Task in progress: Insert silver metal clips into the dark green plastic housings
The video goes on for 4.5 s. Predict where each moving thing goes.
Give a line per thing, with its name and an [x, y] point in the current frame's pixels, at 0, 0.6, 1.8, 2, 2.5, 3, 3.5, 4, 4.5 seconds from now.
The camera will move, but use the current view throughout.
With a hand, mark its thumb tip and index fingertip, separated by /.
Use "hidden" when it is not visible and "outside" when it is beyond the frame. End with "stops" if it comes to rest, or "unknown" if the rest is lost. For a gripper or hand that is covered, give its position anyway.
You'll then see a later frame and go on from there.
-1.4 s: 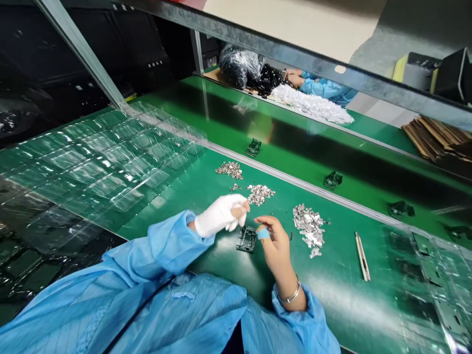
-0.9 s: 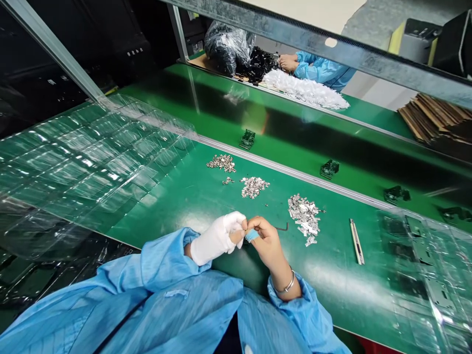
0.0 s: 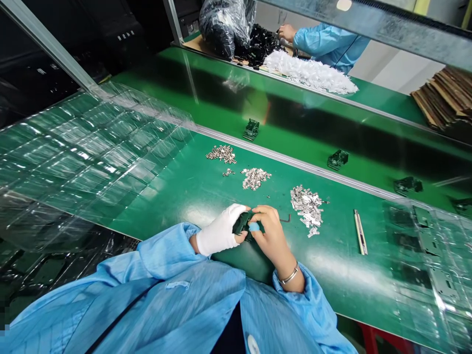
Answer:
left hand: [244, 230]/[250, 210] [243, 227]/[253, 213] [242, 216]/[242, 198] [241, 204]/[243, 197] [241, 202]/[243, 199] [240, 201]/[242, 200] [242, 201]/[243, 207] [249, 220]/[241, 226] [245, 231]/[248, 209]
right hand: [256, 226]/[251, 223] [258, 223]/[253, 221] [281, 199]/[276, 196] [267, 190]/[261, 184] [269, 190]/[263, 185] [270, 189]/[264, 185] [265, 193]/[260, 195] [251, 221]/[249, 222] [262, 219]/[259, 221]

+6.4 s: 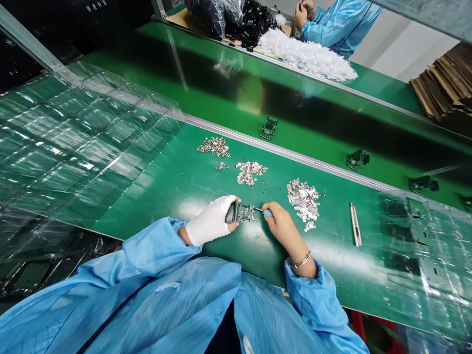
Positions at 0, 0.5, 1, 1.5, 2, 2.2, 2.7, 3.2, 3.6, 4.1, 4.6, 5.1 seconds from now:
dark green plastic housing: [240, 212] [240, 210] [241, 211] [242, 213] [238, 217] [243, 218] [243, 218] [243, 218] [242, 218] [241, 220] [243, 222] [243, 219]
black hex key: [260, 209] [257, 206] [258, 206] [278, 209] stops
left hand: [234, 222]/[240, 201] [234, 221]/[240, 201] [234, 222]/[239, 201] [241, 226]/[241, 198] [234, 222]/[242, 205] [236, 226]/[242, 201] [242, 212]/[244, 209] [240, 209]/[245, 203] [240, 208]/[247, 205] [241, 208]/[247, 207] [244, 207]/[246, 207] [232, 200]/[230, 188]
right hand: [269, 214]/[261, 211] [264, 218]/[254, 213] [264, 223]/[254, 219] [257, 213]/[254, 214] [305, 216]/[299, 214] [308, 220]/[301, 217] [292, 220]/[287, 218] [256, 211]/[251, 212] [250, 210]/[246, 209] [249, 212]/[247, 211] [250, 214]/[248, 209] [254, 221]/[253, 202]

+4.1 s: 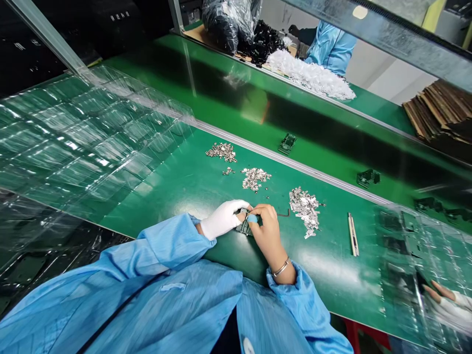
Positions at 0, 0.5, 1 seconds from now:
left hand: [246, 212]/[252, 211] [249, 211]/[251, 211] [238, 204]/[237, 192]
right hand: [253, 216]/[251, 215] [254, 219]/[253, 213] [258, 225]/[258, 206]

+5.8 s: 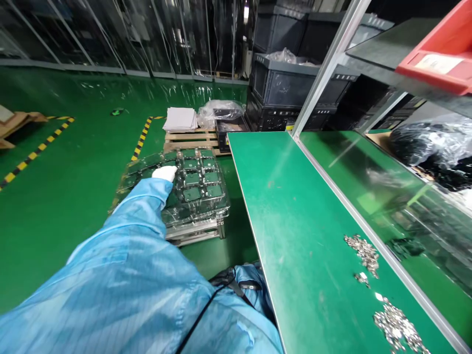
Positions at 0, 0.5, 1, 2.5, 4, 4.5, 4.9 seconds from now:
clear tray of green housings: [177, 187] [171, 132] [273, 173] outside stops
left hand: [180, 176]/[177, 171] [193, 132]/[191, 129] [293, 166]/[290, 160] outside outside unknown

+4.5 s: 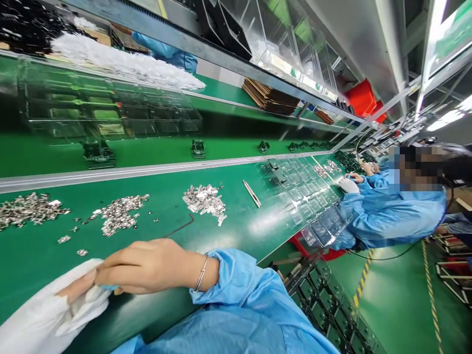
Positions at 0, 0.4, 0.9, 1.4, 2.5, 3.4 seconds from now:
dark green plastic housing: [117, 273] [125, 267] [134, 260] [134, 261] [126, 271] [131, 276]
right hand: [112, 284]/[98, 278] [115, 293]/[101, 279] [157, 236]/[156, 237] [151, 249]/[149, 250] [148, 259]/[138, 262] [149, 262]/[130, 261]

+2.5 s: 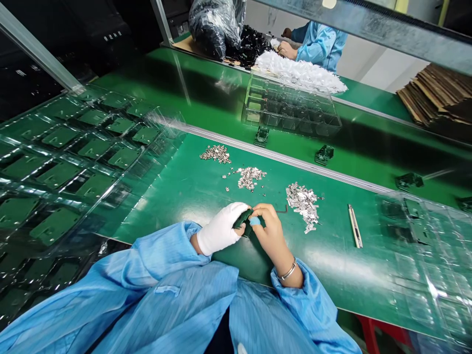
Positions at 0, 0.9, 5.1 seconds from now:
right hand: [256, 221]/[251, 219] [254, 224]/[246, 214] [258, 201]/[259, 200]

